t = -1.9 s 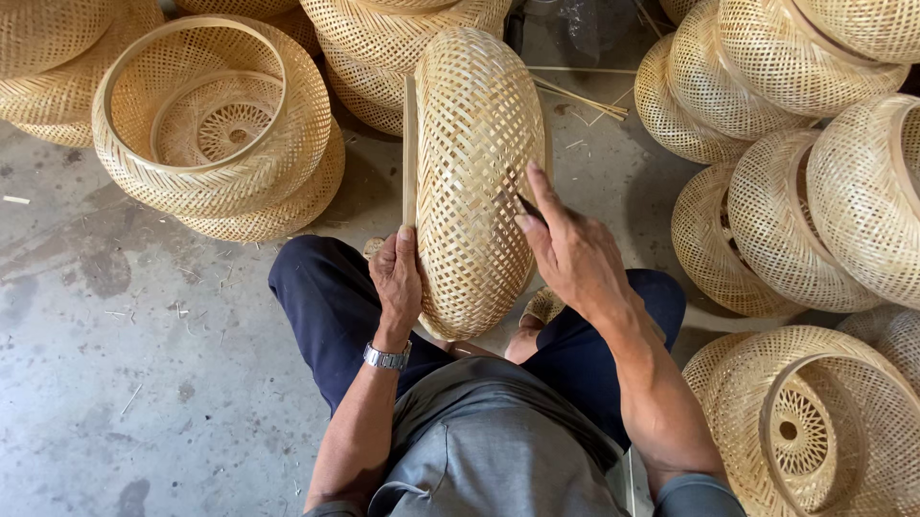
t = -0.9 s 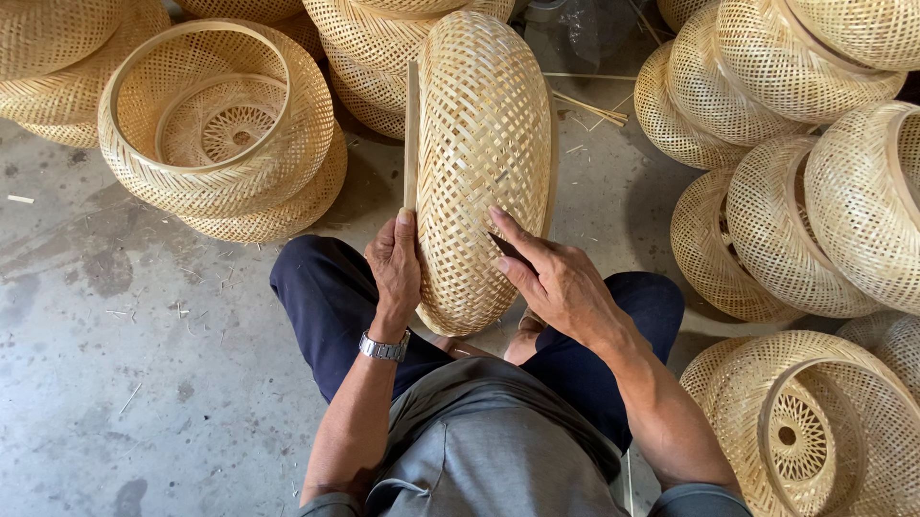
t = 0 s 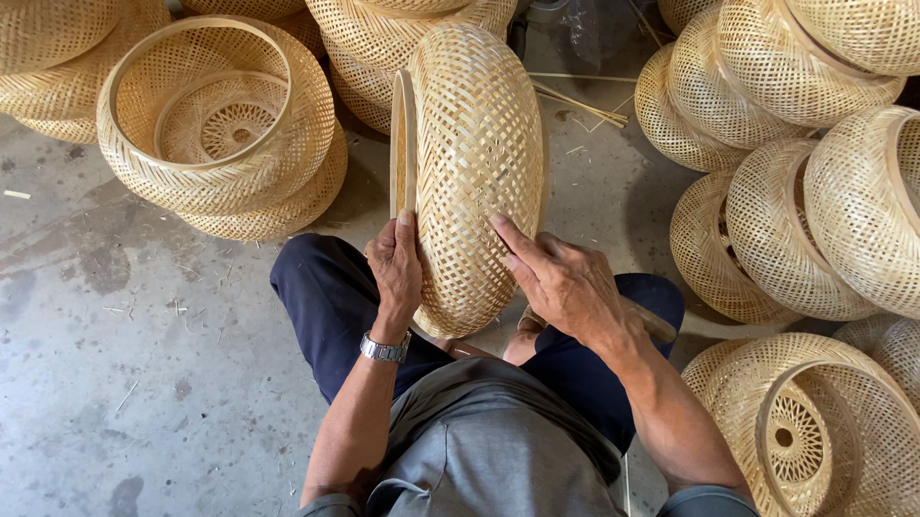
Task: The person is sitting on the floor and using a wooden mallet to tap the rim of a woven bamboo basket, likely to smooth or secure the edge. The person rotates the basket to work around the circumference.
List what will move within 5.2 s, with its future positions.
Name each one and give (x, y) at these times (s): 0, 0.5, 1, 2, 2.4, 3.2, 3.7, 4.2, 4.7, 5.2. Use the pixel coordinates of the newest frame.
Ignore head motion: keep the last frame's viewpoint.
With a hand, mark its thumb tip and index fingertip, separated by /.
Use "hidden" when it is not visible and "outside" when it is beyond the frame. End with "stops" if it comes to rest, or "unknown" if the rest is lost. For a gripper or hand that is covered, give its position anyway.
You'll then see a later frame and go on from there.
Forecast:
round woven bamboo basket: (470, 180) (464, 175) (452, 181) (488, 179) (495, 167) (464, 162) (486, 183) (493, 195) stops
knife with long wooden handle: (589, 290) (547, 308) (546, 305) (580, 300) (596, 298) (562, 315) (597, 299) (645, 272) (664, 260) (671, 260)
left hand: (404, 215)/(425, 234) (413, 220)/(436, 230) (416, 227)/(440, 237) (420, 215)/(441, 224) (419, 211)/(440, 228) (433, 226)/(451, 234) (446, 216)/(457, 227) (455, 220)/(462, 242) stops
right hand: (509, 266)/(501, 214) (497, 260)/(509, 209) (501, 255)/(506, 210) (607, 229)/(616, 194) (522, 275)/(528, 213) (513, 260)/(526, 209) (535, 265)/(529, 230) (559, 266)/(542, 210) (555, 260)/(530, 207) (559, 259)/(529, 214)

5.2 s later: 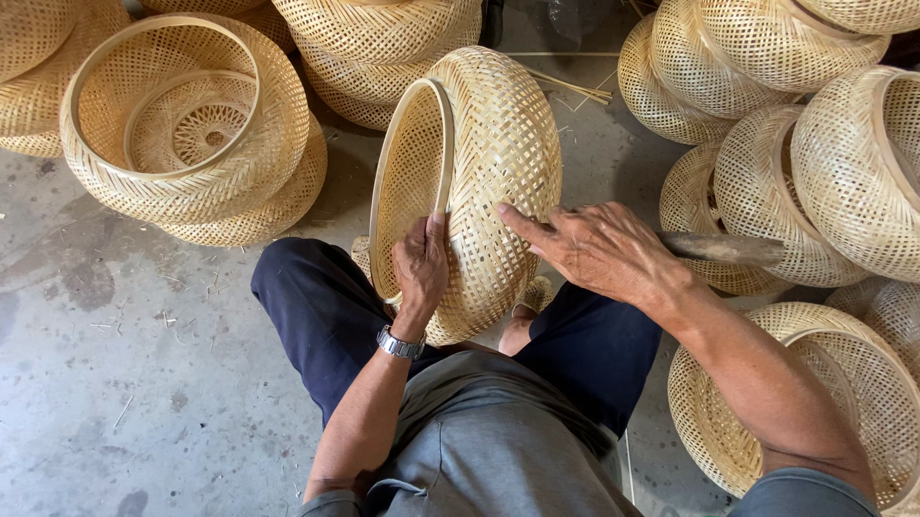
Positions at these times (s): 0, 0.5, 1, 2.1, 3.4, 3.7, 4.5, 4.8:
round woven bamboo basket: (469, 194) (472, 200) (473, 204) (489, 182) (476, 178) (473, 180) (465, 192) (443, 183)
knife with long wooden handle: (650, 241) (652, 243) (648, 244) (616, 264) (603, 268) (598, 274) (579, 292) (560, 301)
left hand: (439, 216)/(445, 233) (442, 216)/(445, 233) (445, 217)/(448, 238) (419, 207)/(434, 226) (397, 203)/(421, 215) (402, 202)/(422, 223) (408, 211)/(426, 226) (396, 210)/(417, 210)
right hand: (538, 249)/(503, 205) (538, 256)/(504, 210) (541, 256)/(500, 227) (535, 246)/(521, 182) (514, 261)/(502, 194) (508, 264)/(493, 197) (510, 260)/(502, 216) (510, 262)/(507, 219)

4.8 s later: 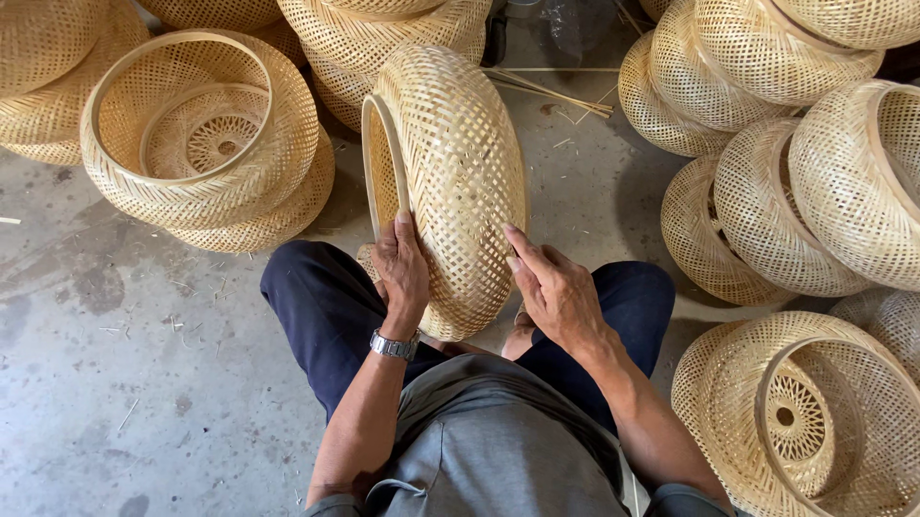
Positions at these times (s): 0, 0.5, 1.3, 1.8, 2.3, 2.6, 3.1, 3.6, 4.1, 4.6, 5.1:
round woven bamboo basket: (447, 190) (445, 184) (453, 187) (476, 184) (485, 176) (467, 167) (459, 186) (462, 187) (463, 183) (458, 182) (448, 183)
knife with long wooden handle: (561, 306) (558, 291) (546, 304) (598, 292) (559, 305) (547, 299) (554, 287) (562, 274) (574, 272) (584, 270) (615, 271)
left hand: (401, 215)/(421, 216) (415, 219)/(428, 226) (444, 220)/(439, 237) (473, 208)/(459, 235) (457, 214)/(454, 224) (448, 217)/(447, 218) (438, 222)/(438, 228) (417, 223)/(421, 224) (417, 223)/(421, 228) (425, 223)/(425, 225) (434, 225)/(426, 237)
right hand: (512, 266)/(509, 224) (494, 255)/(502, 198) (499, 259)/(503, 221) (536, 254)/(531, 214) (535, 245)/(542, 196) (517, 243)/(515, 206) (530, 233)/(529, 199) (505, 254)/(507, 197) (501, 256)/(497, 194) (504, 258)/(496, 187) (512, 263)/(489, 194)

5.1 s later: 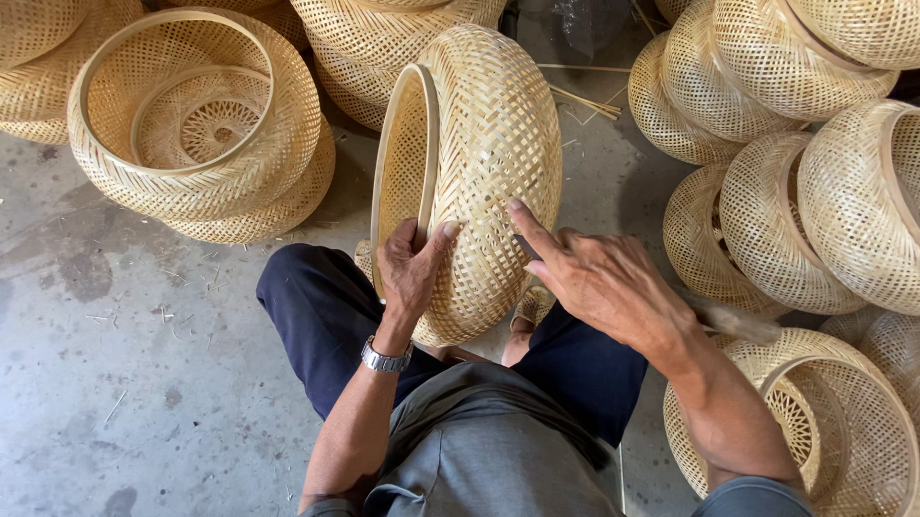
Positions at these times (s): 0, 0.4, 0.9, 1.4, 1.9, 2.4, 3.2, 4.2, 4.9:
knife with long wooden handle: (647, 290) (633, 291) (555, 337) (607, 281) (599, 283) (578, 312) (594, 290) (606, 271) (616, 268)
left hand: (452, 227)/(441, 239) (453, 229)/(442, 240) (438, 220)/(436, 234) (441, 217)/(437, 229) (438, 213)/(437, 228) (403, 210)/(421, 216) (423, 217)/(426, 222) (424, 221)/(426, 230) (422, 224)/(427, 222)
right hand: (535, 274)/(518, 202) (532, 276)/(501, 224) (481, 319)/(464, 278) (517, 270)/(507, 205) (515, 261)/(490, 223) (510, 272)/(507, 223) (514, 261)/(523, 194) (538, 238)/(552, 175) (536, 244)/(525, 202)

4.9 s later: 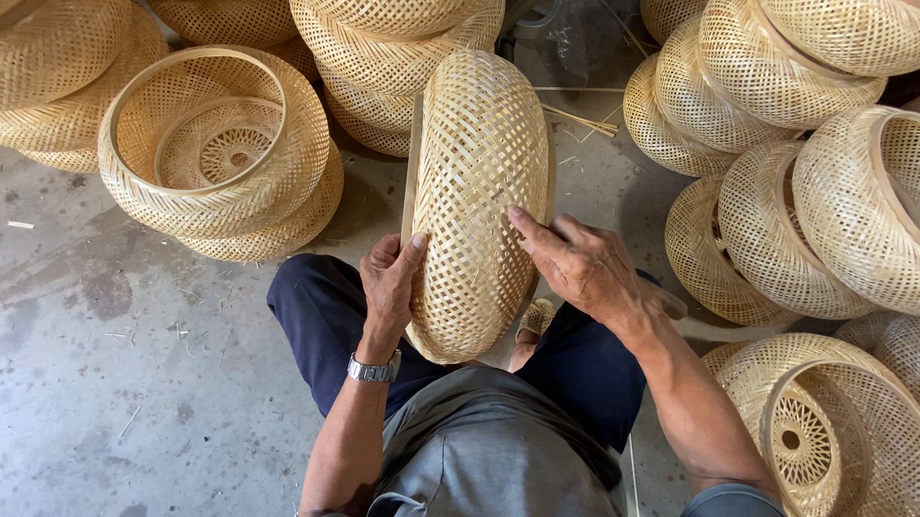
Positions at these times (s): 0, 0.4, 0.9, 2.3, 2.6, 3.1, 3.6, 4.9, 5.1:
round woven bamboo basket: (477, 204) (477, 203) (477, 202) (460, 201) (477, 207) (475, 205) (468, 206) (456, 207) (460, 206)
knife with long wooden handle: (604, 271) (618, 259) (599, 287) (654, 262) (626, 291) (621, 295) (591, 302) (543, 352) (572, 315)
left hand: (419, 239)/(425, 237) (414, 235)/(422, 233) (422, 228)/(427, 237) (450, 230)/(442, 252) (447, 229)/(440, 253) (447, 228)/(441, 254) (442, 225)/(442, 245) (451, 225)/(455, 236) (454, 227)/(449, 252)
right hand: (527, 253)/(514, 212) (575, 225)/(585, 174) (518, 270)/(514, 204) (560, 238)/(549, 232) (534, 270)/(534, 218) (530, 271)/(519, 217) (522, 273)/(512, 223) (487, 325)/(477, 286) (529, 274)/(542, 221)

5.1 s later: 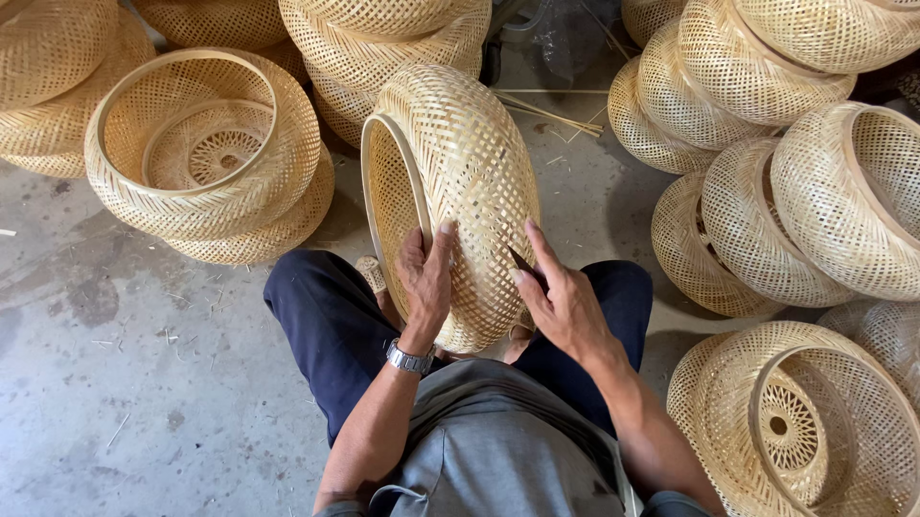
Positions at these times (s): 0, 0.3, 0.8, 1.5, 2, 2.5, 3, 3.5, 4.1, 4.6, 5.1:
round woven bamboo basket: (453, 205) (457, 202) (453, 209) (467, 203) (458, 197) (436, 183) (428, 195) (426, 180) (428, 188) (467, 214) (467, 198)
knife with long wooden handle: (563, 310) (562, 299) (571, 294) (583, 287) (565, 303) (540, 322) (549, 319) (541, 328) (540, 319) (586, 313) (566, 338)
left hand: (447, 226)/(442, 251) (452, 227)/(446, 250) (443, 226)/(440, 250) (416, 214)/(413, 247) (411, 225)/(417, 245) (429, 238)/(434, 243) (413, 231)/(420, 246) (418, 238)/(423, 242) (426, 238)/(426, 248) (433, 227)/(431, 252) (409, 222)/(419, 223)
right hand: (521, 271)/(534, 219) (510, 255)/(511, 210) (530, 235)/(533, 200) (506, 280)/(487, 227) (516, 268)/(520, 217) (502, 261)/(512, 214) (518, 254)/(521, 216) (499, 268)/(510, 219) (493, 275)/(502, 231) (542, 272)/(547, 236) (534, 282)/(542, 236)

